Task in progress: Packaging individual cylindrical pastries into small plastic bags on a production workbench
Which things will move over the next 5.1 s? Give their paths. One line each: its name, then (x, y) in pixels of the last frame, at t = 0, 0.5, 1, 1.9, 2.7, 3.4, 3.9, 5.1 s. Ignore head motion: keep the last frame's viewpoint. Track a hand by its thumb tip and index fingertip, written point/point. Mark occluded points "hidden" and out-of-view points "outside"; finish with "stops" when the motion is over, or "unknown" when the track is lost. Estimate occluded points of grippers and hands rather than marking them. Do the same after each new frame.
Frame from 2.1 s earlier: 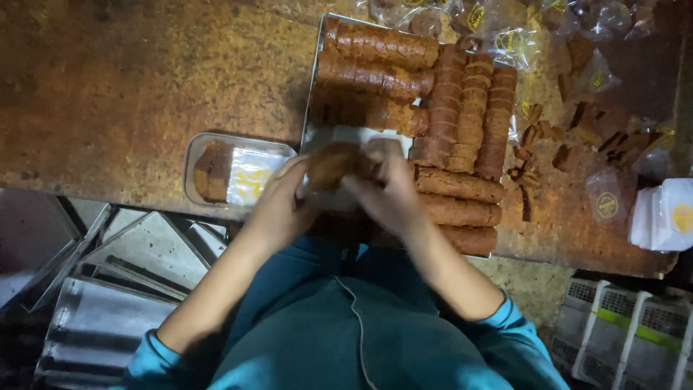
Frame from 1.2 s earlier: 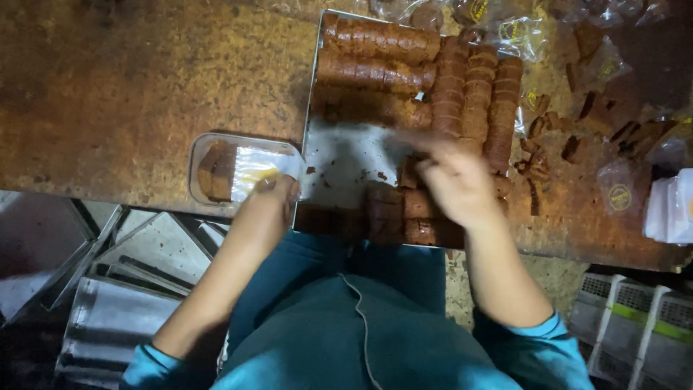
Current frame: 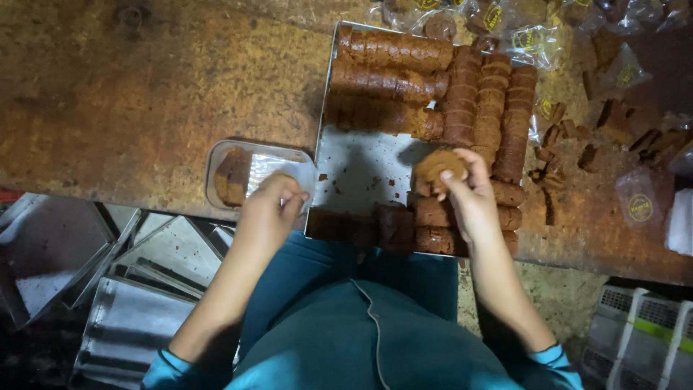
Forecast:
round brown pastry slice: (440, 170) (444, 166) (346, 210) hidden hidden hidden hidden hidden
small clear bag with yellow logo: (284, 173) (286, 178) (317, 163) hidden hidden hidden hidden hidden
round brown pastry slice: hidden hidden hidden hidden hidden (345, 175) (335, 191) hidden
small clear bag with yellow logo: hidden hidden hidden hidden hidden (287, 171) (319, 150) hidden
left hand: (306, 199)/(299, 194) (287, 209)/(307, 176) (330, 203)/(344, 174) (291, 196)/(294, 187) (300, 201)/(303, 193) (302, 196)/(318, 178) (319, 197)/(324, 164) (326, 214)/(337, 178)
right hand: (446, 171)/(457, 152) (445, 172)/(474, 149) (347, 219)/(337, 192) (345, 169)/(346, 153) (482, 140)/(509, 106) (351, 189)/(358, 168) (338, 215)/(329, 166) (371, 205)/(390, 171)

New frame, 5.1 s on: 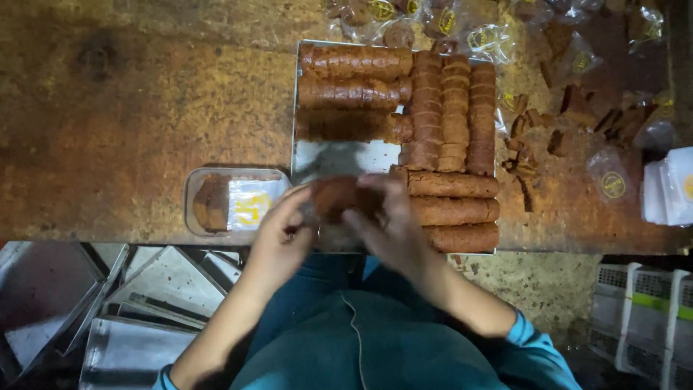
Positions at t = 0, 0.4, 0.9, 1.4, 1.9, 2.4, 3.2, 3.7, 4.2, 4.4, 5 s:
round brown pastry slice: (337, 198) (320, 218) (313, 192) hidden hidden hidden hidden hidden hidden hidden hidden
small clear bag with yellow logo: hidden (307, 196) (294, 168) hidden hidden hidden hidden hidden hidden hidden hidden
round brown pastry slice: hidden hidden hidden (373, 221) (369, 186) (326, 210) hidden hidden hidden hidden hidden
small clear bag with yellow logo: hidden hidden hidden hidden (260, 195) (317, 176) hidden hidden hidden hidden hidden
round brown pastry slice: hidden hidden hidden hidden hidden (386, 183) (386, 183) (380, 164) (342, 215) (332, 210) (310, 198)
small clear bag with yellow logo: hidden hidden hidden hidden hidden hidden hidden (256, 197) (285, 165) (289, 170) (250, 176)
left hand: (305, 228)/(311, 192) (305, 216)/(306, 180) (327, 229)/(337, 218) (283, 217)/(284, 208) (278, 217)/(293, 198) (311, 213)/(312, 176) (289, 221)/(291, 208) (280, 221)/(281, 213) (327, 214)/(339, 189) (313, 209)/(323, 182) (277, 209)/(290, 185)
right hand: (346, 214)/(361, 179) (323, 233)/(308, 197) (324, 220)/(338, 164) (432, 184)/(477, 131) (392, 168)/(380, 161) (335, 234)/(343, 178) (412, 175)/(402, 163) (383, 174)/(383, 154) (327, 216)/(328, 197) (353, 217)/(351, 206) (308, 210)/(310, 189)

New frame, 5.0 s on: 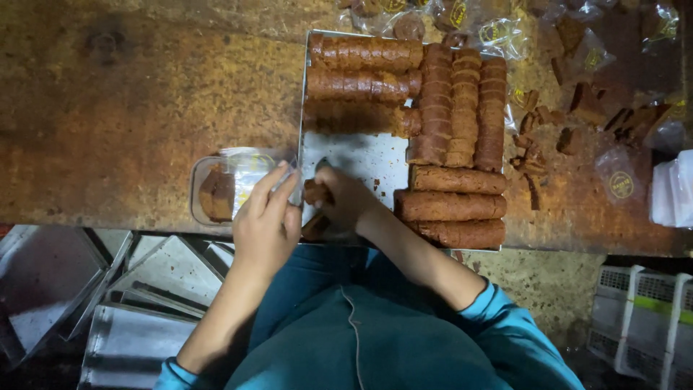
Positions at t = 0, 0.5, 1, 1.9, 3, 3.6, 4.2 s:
round brown pastry slice: (315, 192) (325, 213) hidden hidden hidden hidden hidden
small clear bag with yellow logo: (258, 167) (300, 163) hidden hidden hidden hidden hidden
round brown pastry slice: hidden hidden (376, 229) (330, 208) hidden hidden hidden
round brown pastry slice: hidden hidden hidden hidden (368, 192) (333, 202) (341, 176)
small clear bag with yellow logo: hidden hidden hidden hidden (268, 192) (297, 172) (318, 177)
left hand: (284, 201)/(298, 177) (309, 215)/(318, 180) (291, 204)/(297, 192) (314, 209)/(327, 182) (266, 216)/(275, 192) (309, 217)/(322, 179) (371, 219)/(377, 197)
right hand: (313, 203)/(315, 182) (336, 211)/(312, 200) (417, 157)/(468, 97) (333, 218)/(319, 199) (361, 203)/(362, 182) (326, 223)/(326, 175) (356, 168)/(358, 156)

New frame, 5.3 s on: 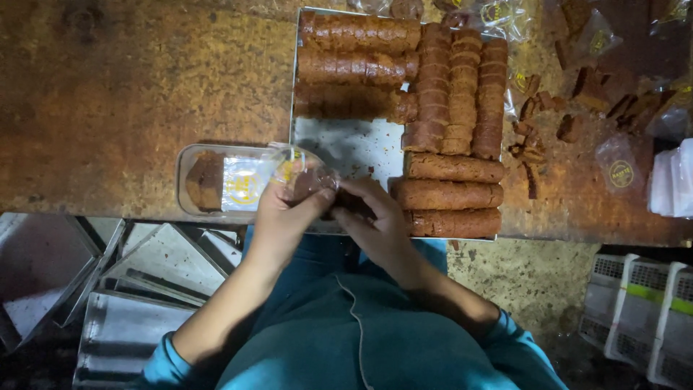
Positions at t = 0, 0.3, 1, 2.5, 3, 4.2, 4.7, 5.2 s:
round brown pastry slice: (314, 184) (306, 177) (341, 212) hidden hidden hidden hidden hidden
small clear bag with yellow logo: (297, 171) (280, 159) (322, 225) hidden hidden hidden hidden hidden
round brown pastry slice: hidden hidden hidden (365, 219) (352, 204) (351, 192) (350, 186) (351, 184)
left hand: (333, 193)/(317, 166) (327, 187)/(307, 157) (327, 223)/(334, 203) (234, 303)/(244, 287) (286, 270)/(261, 237) (285, 199)/(277, 194) (281, 193)/(280, 191) (278, 194)/(278, 190)
right hand: (337, 214)/(339, 182) (337, 216)/(338, 182) (358, 208)/(361, 188) (363, 229)/(349, 211) (353, 193)/(351, 184) (357, 194)/(353, 172) (353, 206)/(357, 184) (353, 214)/(353, 190)

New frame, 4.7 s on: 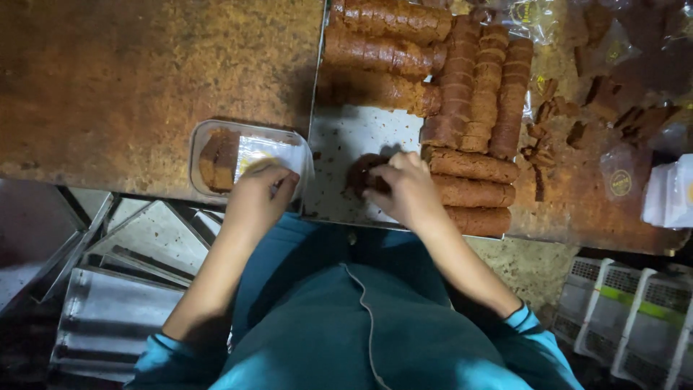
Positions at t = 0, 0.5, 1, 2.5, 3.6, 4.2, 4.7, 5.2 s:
round brown pastry slice: (367, 175) (366, 174) (364, 172) (354, 179) (385, 171) (375, 187) (402, 169) hidden
small clear bag with yellow logo: (276, 158) (277, 157) (276, 157) (277, 157) (279, 156) (357, 172) (391, 154) hidden
round brown pastry slice: hidden hidden hidden hidden hidden (412, 175) (398, 183) (386, 190)
left hand: (298, 178)/(296, 176) (295, 179)/(294, 175) (296, 185)/(293, 178) (298, 185)/(293, 177) (291, 181)/(308, 160) (353, 206)/(370, 183) (339, 199)/(346, 188) (291, 181)/(297, 167)
right hand: (369, 197)/(374, 175) (367, 205)/(368, 180) (365, 191)/(378, 170) (358, 201)/(347, 162) (390, 191)/(391, 171) (364, 202)/(362, 157) (415, 157)/(401, 171) (375, 206)/(377, 181)

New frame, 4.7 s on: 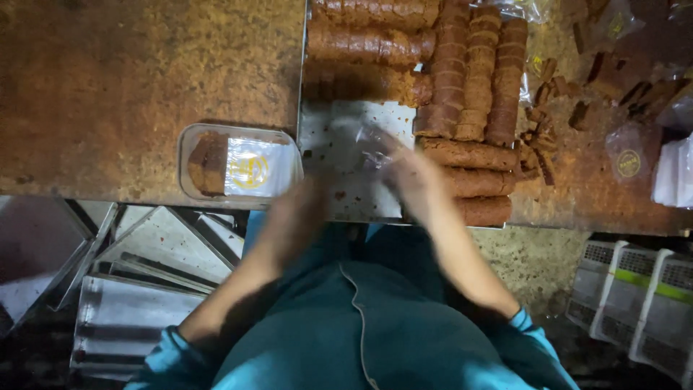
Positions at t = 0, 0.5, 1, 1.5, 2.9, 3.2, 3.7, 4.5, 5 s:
clear plastic tub of bags: (238, 164) (238, 164) (238, 164) (238, 164) (238, 164) (235, 160) (259, 160) (213, 152) (215, 156)
sliced brown pastry roll: (476, 212) (476, 212) (476, 212) (476, 212) (476, 212) (476, 212) (453, 206) (357, 194) (349, 196)
round brown pastry slice: (388, 178) (378, 186) (358, 190) (367, 187) hidden hidden hidden hidden hidden
small clear bag with yellow logo: hidden (262, 160) (312, 158) (352, 174) hidden hidden hidden hidden hidden
round brown pastry slice: hidden hidden hidden hidden hidden hidden hidden (410, 195) (435, 161)
left hand: (328, 197)/(335, 186) (279, 182)/(284, 167) (333, 204)/(349, 174) (372, 212)/(384, 208) (335, 175)/(331, 141) (264, 152)/(263, 149) (306, 170)/(312, 167) (254, 162)/(262, 157) (244, 163)/(250, 151)
right hand: (401, 151)/(387, 167) (368, 202)/(369, 176) (340, 220)/(349, 157) (350, 238)/(366, 177) (415, 169)/(396, 150) (501, 166)/(499, 152) (474, 216)/(500, 198) (409, 209)/(416, 181) (442, 167)/(455, 155)

